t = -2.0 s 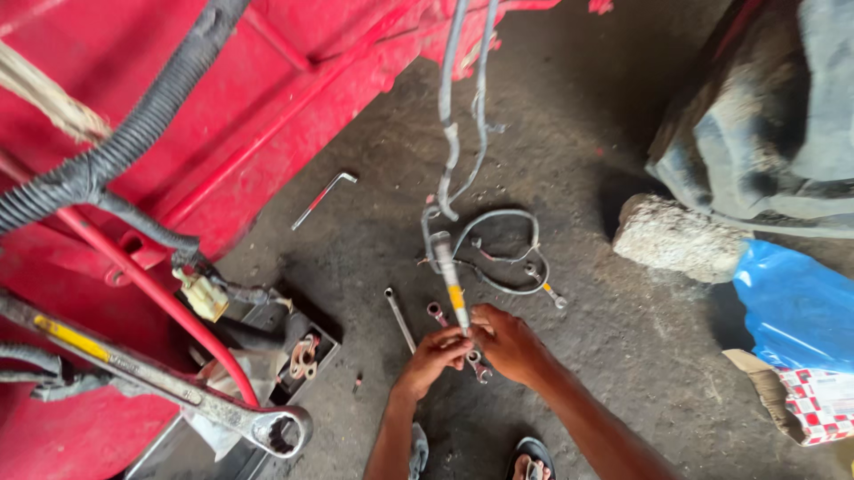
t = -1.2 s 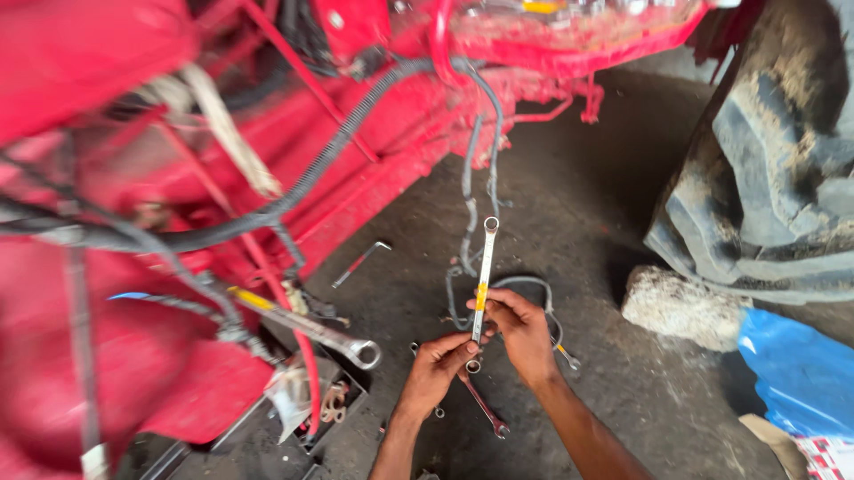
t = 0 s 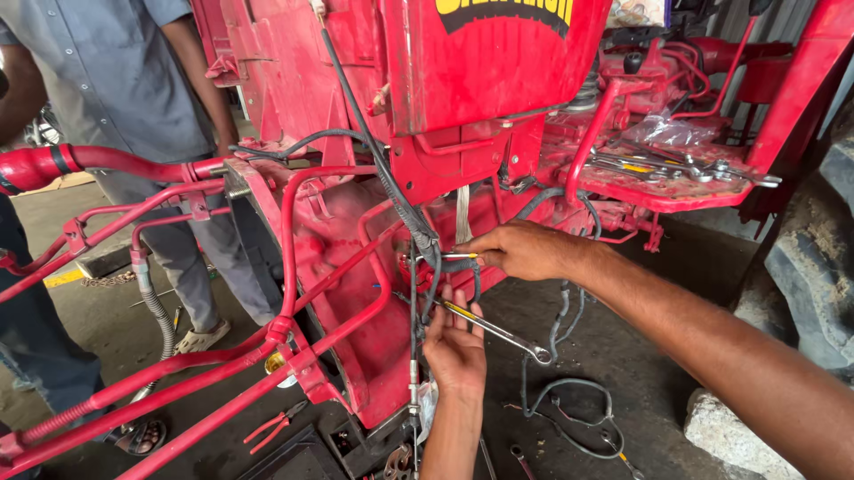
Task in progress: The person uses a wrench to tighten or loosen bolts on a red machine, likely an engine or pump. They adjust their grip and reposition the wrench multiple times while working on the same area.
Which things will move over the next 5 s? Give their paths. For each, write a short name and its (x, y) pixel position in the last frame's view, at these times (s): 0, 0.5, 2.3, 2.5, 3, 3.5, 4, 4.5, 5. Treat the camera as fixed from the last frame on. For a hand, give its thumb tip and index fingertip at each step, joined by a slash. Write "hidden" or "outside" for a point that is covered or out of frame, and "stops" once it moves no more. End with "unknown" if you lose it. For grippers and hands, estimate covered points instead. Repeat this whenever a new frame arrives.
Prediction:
ring spanner with yellow band: (474, 255) (530, 294) (479, 264) (476, 266) (481, 271) (497, 247) (465, 249) (464, 241) (444, 277)
ring spanner with yellow band: (483, 324) (489, 323) (497, 309) (498, 313) (492, 314) (495, 319) (496, 326) (492, 327) (457, 311)
left hand: (437, 308)/(436, 294) (434, 310)/(443, 294) (458, 301)/(474, 305) (458, 305)/(489, 313) (459, 304)/(492, 320) (458, 309)/(494, 322) (456, 313)/(470, 303) (445, 311)/(438, 301) (451, 313)/(445, 299)
right hand: (479, 263)/(450, 250) (537, 305)/(524, 290) (516, 288)/(509, 273) (527, 287)/(529, 285) (520, 285)/(527, 282) (522, 249)/(523, 239) (490, 253)/(469, 238) (490, 250)/(460, 231) (476, 303)/(467, 266)

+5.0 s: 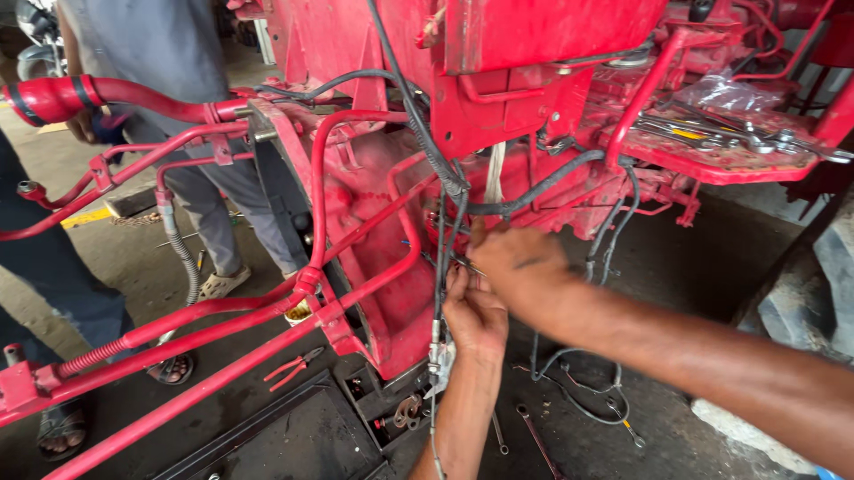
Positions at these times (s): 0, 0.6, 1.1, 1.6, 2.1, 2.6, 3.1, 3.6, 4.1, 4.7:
ring spanner with yellow band: (460, 231) (465, 234) (482, 212) (484, 208) (483, 216) (452, 229) (485, 206) (490, 206) (521, 202) (521, 202)
ring spanner with yellow band: (470, 268) (472, 266) (512, 288) (507, 286) (506, 287) (508, 287) (511, 287) (463, 323) (467, 347) (477, 342)
left hand: (465, 269)/(459, 254) (462, 268)/(460, 250) (460, 267)/(460, 258) (457, 269)/(456, 263) (456, 271)/(456, 265) (462, 271)/(469, 244) (459, 269)/(463, 260) (449, 296)/(466, 295) (451, 283)/(470, 283) (461, 298)/(472, 296)
right hand: (493, 260)/(486, 220) (499, 266)/(489, 225) (491, 227)/(503, 210) (514, 213)/(484, 195) (518, 235)/(490, 202) (483, 275)/(482, 241) (519, 211)/(493, 196) (506, 219)/(497, 199) (485, 272)/(484, 278) (467, 302)/(457, 311)

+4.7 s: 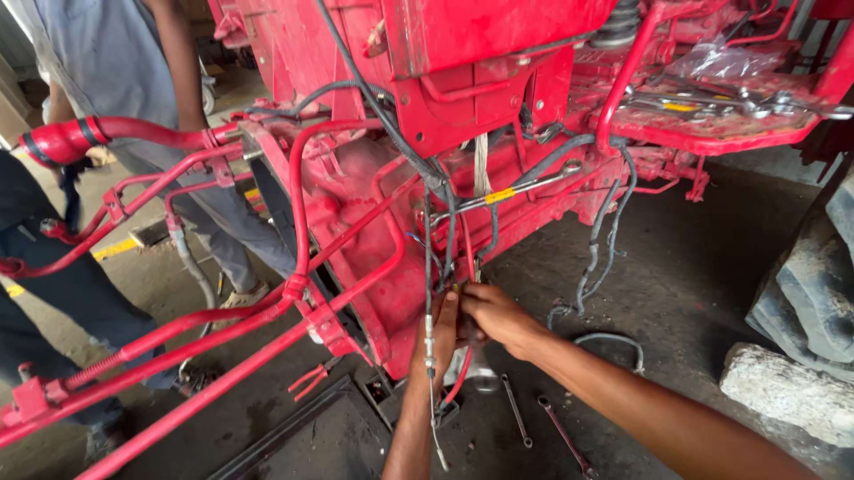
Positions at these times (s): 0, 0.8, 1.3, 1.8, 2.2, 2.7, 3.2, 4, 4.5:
ring spanner with yellow band: (504, 195) (504, 195) (474, 206) (473, 194) (473, 197) (473, 251) (493, 234) (526, 207) (528, 187)
ring spanner with yellow band: (474, 333) (484, 241) (498, 244) (478, 313) (475, 313) (483, 309) (488, 310) (487, 293) (469, 302)
left hand: (452, 291)/(466, 289) (453, 267)/(442, 246) (457, 263)/(448, 247) (445, 269)/(447, 260) (441, 268)/(443, 254) (445, 268)/(448, 257) (444, 270)/(445, 261) (441, 262)/(441, 256) (436, 264)/(446, 260)
right hand: (461, 295)/(453, 304) (496, 246)/(496, 232) (497, 218)/(474, 199) (484, 199)/(467, 193) (493, 200)/(463, 192) (455, 253)/(464, 250) (483, 230)/(459, 221) (539, 218)/(515, 200) (519, 196)/(507, 182)

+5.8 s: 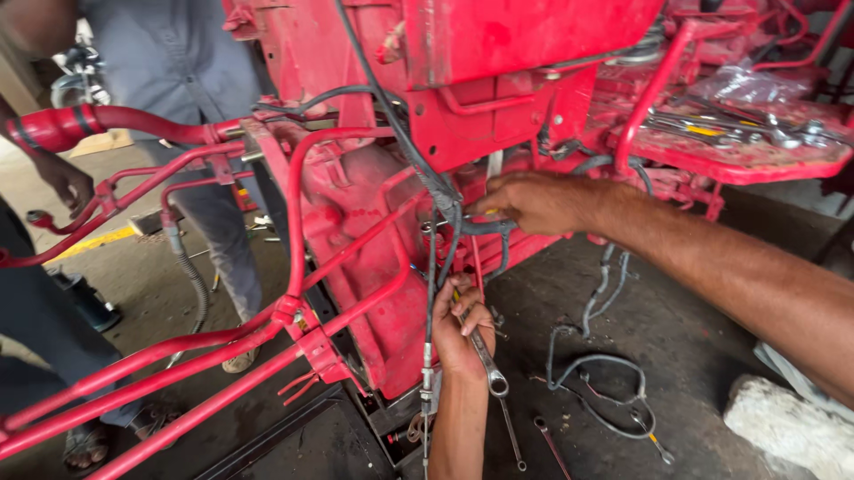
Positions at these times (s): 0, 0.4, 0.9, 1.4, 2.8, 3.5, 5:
ring spanner with yellow band: (487, 212) (463, 221) (434, 221) (433, 226) (499, 212) (523, 217) (523, 217)
ring spanner with yellow band: (474, 335) (472, 336) (468, 336) (473, 336) (450, 254) (466, 246) (610, 149)
left hand: (446, 284)/(452, 282) (443, 284)/(451, 283) (441, 285)/(449, 283) (445, 284)/(453, 281) (454, 271)/(429, 221) (461, 258)/(442, 207) (550, 291)/(556, 242)
right hand: (512, 218)/(469, 213) (480, 221)/(472, 221) (455, 222)/(433, 222) (459, 220)/(428, 222) (466, 218)/(471, 215) (467, 346)/(450, 322) (587, 186)/(575, 198)

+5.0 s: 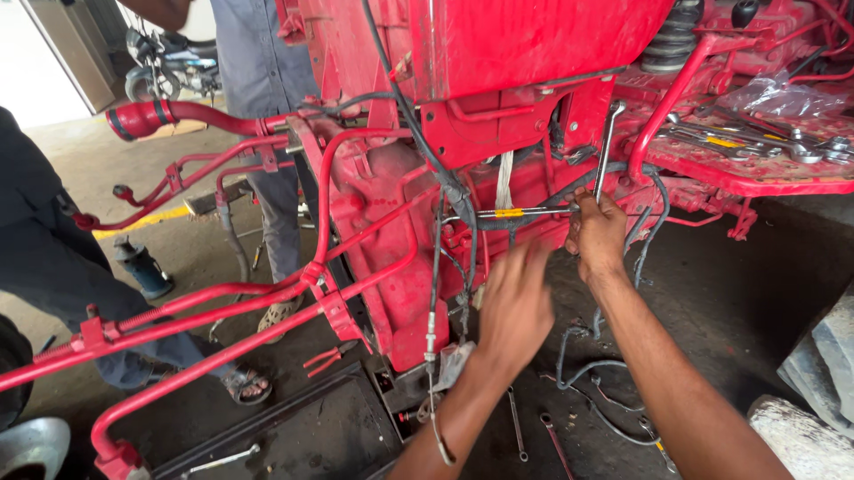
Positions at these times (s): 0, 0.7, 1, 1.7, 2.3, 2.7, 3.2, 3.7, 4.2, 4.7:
ring spanner with yellow band: (514, 213) (513, 211) (531, 206) (528, 210) (522, 204) (528, 205) (506, 203) (484, 209) (471, 217) (506, 211)
ring spanner with yellow band: (604, 157) (509, 259) (449, 216) (439, 219) (438, 223) (475, 250) (519, 188) (486, 200) (490, 210) (499, 303)
black control cable with metal end: (431, 332) (431, 332) (431, 332) (431, 332) (431, 332) (431, 332) (431, 332) (431, 332) (431, 332) (410, 317)
left hand: (534, 279)/(540, 236) (526, 218)/(523, 203) (526, 222)/(519, 205) (526, 218)/(518, 214) (521, 217)/(509, 211) (528, 215)/(517, 192) (533, 205)/(533, 200) (529, 199)/(540, 197) (534, 235)/(539, 223) (433, 297)/(424, 272)
right hand: (582, 190)/(571, 201) (533, 286)/(518, 260) (482, 242)/(455, 209) (473, 250)/(457, 228) (477, 264)/(457, 235) (494, 270)/(484, 249) (544, 192)/(549, 195) (500, 199)/(514, 200) (505, 210)/(516, 210) (522, 337)/(514, 330)

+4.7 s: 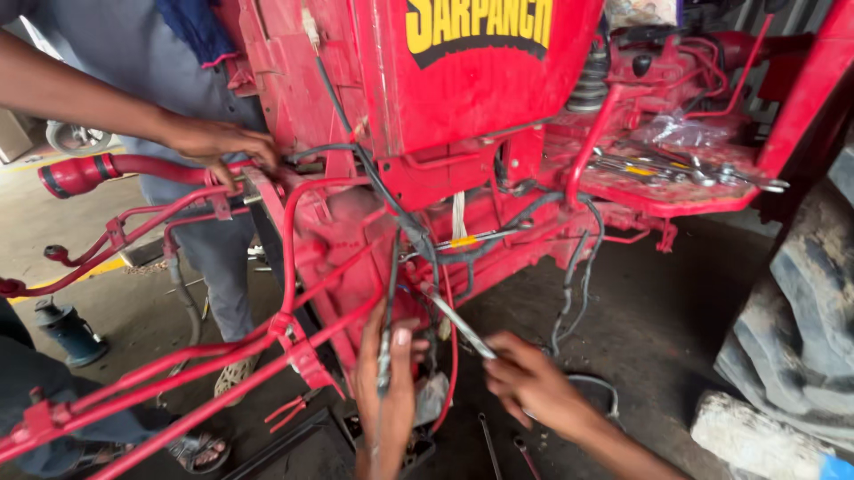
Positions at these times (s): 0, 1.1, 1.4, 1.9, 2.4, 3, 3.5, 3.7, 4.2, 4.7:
ring spanner with yellow band: (467, 331) (418, 298) (426, 299) (409, 309) (414, 269) (417, 281) (412, 271) (415, 269) (418, 259) (422, 276)
black control cable with metal end: (384, 353) (310, 275) (308, 274) (300, 264) (301, 274) (307, 279) (302, 272) (309, 280) (356, 326) (385, 373)
left hand: (405, 333)/(394, 309) (329, 252)/(317, 239) (324, 252)/(312, 242) (317, 245)/(306, 238) (317, 251)/(307, 243) (318, 253)/(309, 245) (319, 255)/(308, 249) (322, 260)/(310, 251) (364, 306)/(352, 281) (402, 407)/(371, 369)
right hand: (491, 361)/(483, 356) (418, 328)/(421, 332) (428, 339)/(433, 306) (423, 340)/(417, 299) (423, 318)/(427, 271) (427, 297)/(409, 259) (440, 307)/(422, 267) (439, 301)/(419, 267) (443, 301)/(423, 265) (452, 296)/(426, 268)

